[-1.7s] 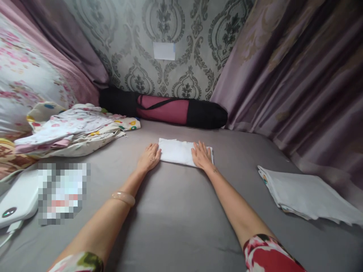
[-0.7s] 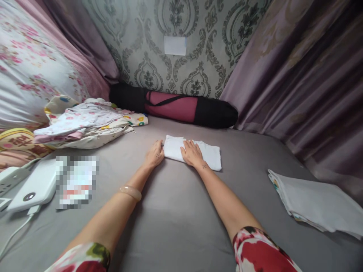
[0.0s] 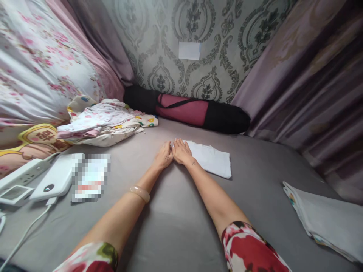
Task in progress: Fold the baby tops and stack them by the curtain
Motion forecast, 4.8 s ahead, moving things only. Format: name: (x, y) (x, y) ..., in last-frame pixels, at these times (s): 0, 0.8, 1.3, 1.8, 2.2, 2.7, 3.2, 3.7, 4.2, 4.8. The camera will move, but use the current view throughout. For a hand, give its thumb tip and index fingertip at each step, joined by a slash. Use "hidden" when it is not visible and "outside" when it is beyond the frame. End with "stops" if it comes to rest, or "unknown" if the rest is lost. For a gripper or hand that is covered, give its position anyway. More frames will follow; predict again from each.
folded white baby top: (201, 158) (201, 158) (201, 158) (201, 158) (201, 158) (201, 158) (201, 157) (220, 144) (204, 186) (201, 187)
left hand: (170, 149)/(172, 142) (196, 154)/(198, 148) (194, 153)/(192, 145) (187, 149)/(187, 142) (187, 151)/(185, 144) (191, 146)/(190, 141) unknown
right hand: (173, 148)/(174, 141) (199, 155)/(199, 147) (203, 156)/(203, 149) (215, 156)/(217, 149) (215, 158)/(218, 152) (214, 153)/(214, 149) (221, 157)/(218, 152) (242, 160)/(238, 156) (241, 208)/(230, 206) (213, 190)/(209, 173)

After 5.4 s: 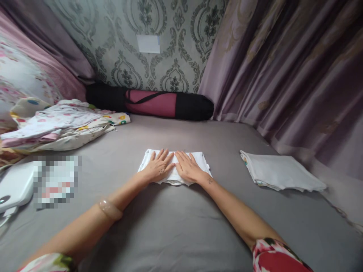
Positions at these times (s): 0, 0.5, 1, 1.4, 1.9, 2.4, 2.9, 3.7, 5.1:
left hand: (173, 165)/(173, 154) (171, 165)/(172, 155) (165, 164)/(165, 154) (157, 164)/(157, 154) (149, 163)/(151, 154) (140, 158)/(145, 150) stops
right hand: (177, 165)/(175, 153) (176, 165)/(175, 154) (180, 165)/(180, 154) (188, 164)/(190, 154) (186, 162)/(187, 151) (169, 165)/(170, 153) (155, 165)/(157, 154) (145, 162)/(149, 151) (200, 166)/(202, 170)

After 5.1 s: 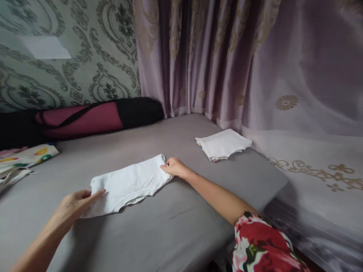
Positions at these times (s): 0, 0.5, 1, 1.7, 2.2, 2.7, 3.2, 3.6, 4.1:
folded white baby top: (132, 184) (144, 174) (208, 143) (226, 139) (223, 143) (221, 143) stops
right hand: (161, 167)/(166, 170) (175, 167)/(176, 168) (229, 136)/(227, 129) (247, 132)/(242, 129) (246, 134)/(240, 132) (243, 140)/(240, 137) (233, 137)/(231, 133) (204, 145)/(201, 140) (188, 156)/(187, 149)

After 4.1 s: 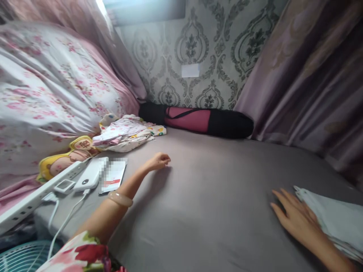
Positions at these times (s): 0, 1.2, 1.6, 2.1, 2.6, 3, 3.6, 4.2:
pink heart-print long-sleeve baby top: (120, 131) (121, 127) (149, 119) (189, 156) (216, 176) (214, 189) (210, 188) (208, 187)
left hand: (171, 162)/(170, 164) (112, 123)/(115, 122) (147, 109)/(148, 110) (197, 131)/(199, 134) (198, 160)/(208, 155) (215, 175)/(220, 170) (214, 165)/(203, 172) (193, 170)/(189, 173)
right hand: (274, 204)/(273, 193) (242, 205)/(242, 192) (242, 205)/(241, 192) (207, 169)/(206, 155) (264, 164)/(260, 170) (257, 179)/(251, 179) (220, 172)/(220, 176) (225, 178)/(223, 177)

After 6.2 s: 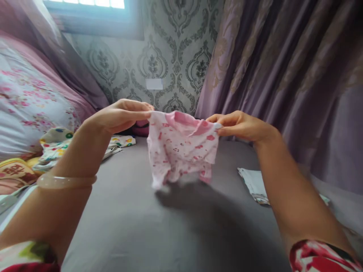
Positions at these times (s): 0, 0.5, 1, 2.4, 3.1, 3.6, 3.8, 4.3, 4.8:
pink heart-print long-sleeve baby top: (183, 147) (181, 161) (181, 137) (178, 206) (174, 208) (173, 194) (172, 187) (172, 188) (169, 184)
left hand: (150, 114)/(149, 119) (157, 120)/(154, 121) (155, 111)/(154, 113) unknown
right hand: (211, 129)/(211, 131) (205, 123)/(209, 126) (203, 112)/(209, 117) (203, 144)/(208, 147) (191, 163)/(193, 164) (188, 156)/(190, 157) (188, 153)/(190, 153) (182, 151)/(183, 152) (205, 155)/(205, 159)

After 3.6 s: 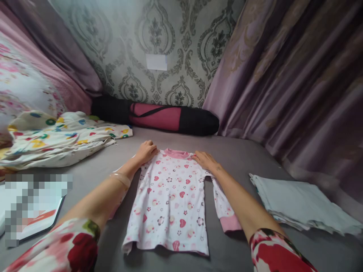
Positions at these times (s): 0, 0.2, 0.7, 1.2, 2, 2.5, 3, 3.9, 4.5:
pink heart-print long-sleeve baby top: (172, 198) (172, 190) (171, 190) (169, 187) (169, 182) stops
left hand: (158, 150)/(156, 152) (160, 146)/(157, 148) (167, 148)/(165, 149) (168, 150)/(169, 144) (199, 161)/(201, 159) (202, 163)/(201, 156) (206, 167)/(203, 159) stops
right hand: (192, 157)/(195, 157) (193, 152)/(195, 153) (185, 150)/(186, 150) (212, 157)/(211, 162) (222, 191)/(219, 189) (251, 163)/(244, 165) (229, 162)/(224, 162) (222, 162)/(218, 157) (227, 164)/(230, 160)

